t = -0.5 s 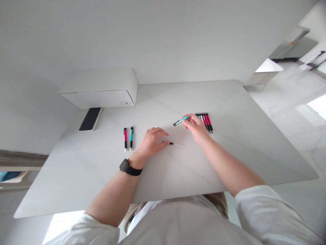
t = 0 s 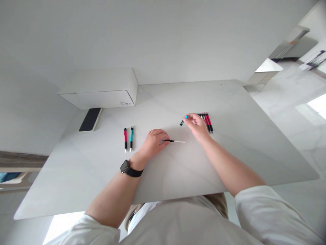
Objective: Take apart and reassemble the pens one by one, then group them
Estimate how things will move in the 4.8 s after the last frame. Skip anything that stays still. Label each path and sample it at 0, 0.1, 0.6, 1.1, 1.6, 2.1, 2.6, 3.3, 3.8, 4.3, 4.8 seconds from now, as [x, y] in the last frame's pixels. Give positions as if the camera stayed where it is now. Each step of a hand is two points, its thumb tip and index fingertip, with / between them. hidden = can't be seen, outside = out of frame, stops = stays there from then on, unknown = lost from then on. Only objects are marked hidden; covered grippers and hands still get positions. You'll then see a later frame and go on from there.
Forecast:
teal ballpoint pen: [184, 120] [184, 121] [182, 126] [178, 132] [174, 134] stops
black pen grip with refill: [173, 141] [171, 136] [163, 128] [165, 132] [166, 134] hidden hidden hidden hidden hidden hidden
left hand: [169, 142]/[170, 140] [167, 138]/[168, 136] [160, 131]/[160, 129] [164, 133]/[164, 132] [166, 135]/[167, 135] [166, 136]/[166, 133] [163, 133]/[164, 134] [163, 134]/[165, 135] [164, 134]/[165, 133] [164, 135]/[165, 131] [163, 134]/[165, 135]
right hand: [184, 120]/[185, 118] [185, 120]/[184, 118] [179, 128]/[178, 126] [176, 133]/[175, 131] [175, 134]/[173, 134] stops

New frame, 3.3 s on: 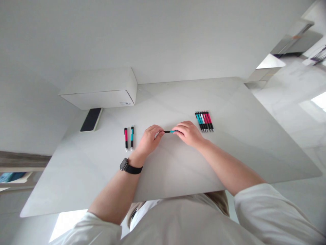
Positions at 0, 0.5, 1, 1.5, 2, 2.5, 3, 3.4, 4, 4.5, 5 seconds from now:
teal ballpoint pen: [172, 131] [172, 132] [172, 132] [172, 133] [172, 133] [172, 133] [172, 133] [173, 133] [186, 121] stops
right hand: [174, 133]/[172, 132] [174, 133]/[172, 132] [174, 133]/[172, 132] [173, 133]/[172, 132] [173, 134]/[172, 133] [174, 133]/[173, 133] [173, 135]/[172, 133] [173, 135]/[173, 133] [187, 116]/[187, 111] stops

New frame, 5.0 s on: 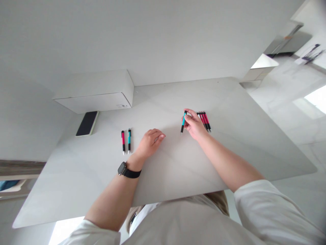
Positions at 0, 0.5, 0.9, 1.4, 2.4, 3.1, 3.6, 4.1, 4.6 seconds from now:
teal ballpoint pen: [183, 122] [184, 121] [209, 106] [215, 118] [209, 121] stops
teal ballpoint pen: [129, 141] [129, 141] [129, 141] [129, 141] [129, 141] [140, 137] [149, 134] [168, 134] [165, 129]
left hand: [164, 136]/[166, 138] [164, 137]/[166, 138] [164, 137]/[166, 138] [164, 139]/[166, 138] [164, 139]/[167, 138] [136, 132]/[132, 123] [149, 135]/[153, 127] [161, 137]/[160, 126] [160, 134]/[159, 130]
right hand: [186, 116]/[185, 110] [186, 116]/[185, 110] [210, 101]/[212, 96] [211, 114]/[213, 110] [211, 115]/[210, 116] [184, 124]/[180, 123] [177, 132]/[172, 129] [175, 129]/[174, 128] [178, 125]/[177, 125]

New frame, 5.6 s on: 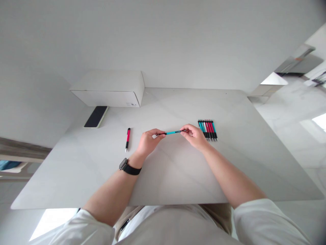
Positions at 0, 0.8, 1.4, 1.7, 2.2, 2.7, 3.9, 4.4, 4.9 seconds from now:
teal ballpoint pen: [171, 133] [172, 134] [172, 134] [172, 135] [172, 134] [172, 134] [174, 134] [188, 128] [187, 132]
black pen grip section: hidden hidden hidden hidden hidden hidden [162, 137] [155, 134] [156, 135]
right hand: [181, 133]/[181, 131] [180, 135]/[180, 132] [180, 136]/[178, 135] [180, 134]/[180, 137] [180, 136]/[179, 133] [182, 133]/[181, 136] [181, 134]/[180, 133] [191, 128]/[190, 127] [189, 130]/[189, 130]

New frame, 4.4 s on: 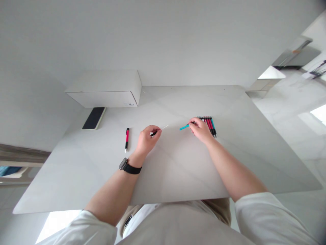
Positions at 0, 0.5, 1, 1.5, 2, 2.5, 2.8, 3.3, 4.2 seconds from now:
teal ballpoint pen: [186, 126] [186, 129] [188, 122] [188, 130] [187, 133] [185, 132] [184, 133] hidden hidden
black pen grip section: [154, 133] [155, 133] [155, 134] [156, 134] [156, 134] [157, 134] [157, 135] [162, 136] [159, 133]
thin white ink refill: [164, 128] [165, 128] [166, 128] [166, 129] [167, 129] [167, 130] [168, 130] [172, 136] [172, 132]
left hand: [160, 131]/[160, 131] [161, 132]/[162, 132] [161, 132]/[162, 132] [161, 132]/[162, 133] [162, 133]/[162, 133] [162, 133]/[163, 133] [163, 133]/[163, 134] [168, 138]/[168, 136] [165, 134]/[164, 133]
right hand: [190, 125]/[189, 125] [188, 128]/[188, 128] [192, 121]/[191, 120] [188, 125]/[188, 121] [188, 128]/[186, 126] [185, 132]/[184, 127] [184, 132]/[183, 128] [178, 136]/[176, 136] [180, 131]/[180, 133]

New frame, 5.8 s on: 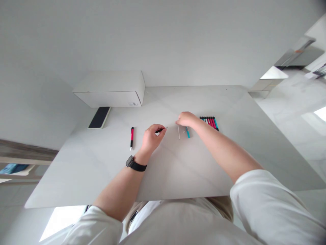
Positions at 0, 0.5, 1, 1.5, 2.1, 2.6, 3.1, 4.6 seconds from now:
black pen grip section: [159, 131] [160, 131] [161, 132] [160, 131] [161, 131] [169, 138] [175, 132] [174, 135]
small metal pen spring: [166, 127] [168, 128] [169, 128] [173, 129] stops
left hand: [165, 130]/[165, 130] [166, 131]/[166, 130] [167, 131]/[167, 130] [164, 130]/[165, 130] [166, 132]/[166, 128] [174, 140]/[175, 132] [173, 138]/[173, 131] [171, 134]/[171, 137]
right hand: [176, 124]/[180, 124] [179, 120]/[181, 123] [170, 127]/[170, 129] [174, 131]/[175, 130] [174, 124]/[176, 125] [175, 138]/[175, 140] [181, 132]/[181, 136] [178, 135]/[179, 139]

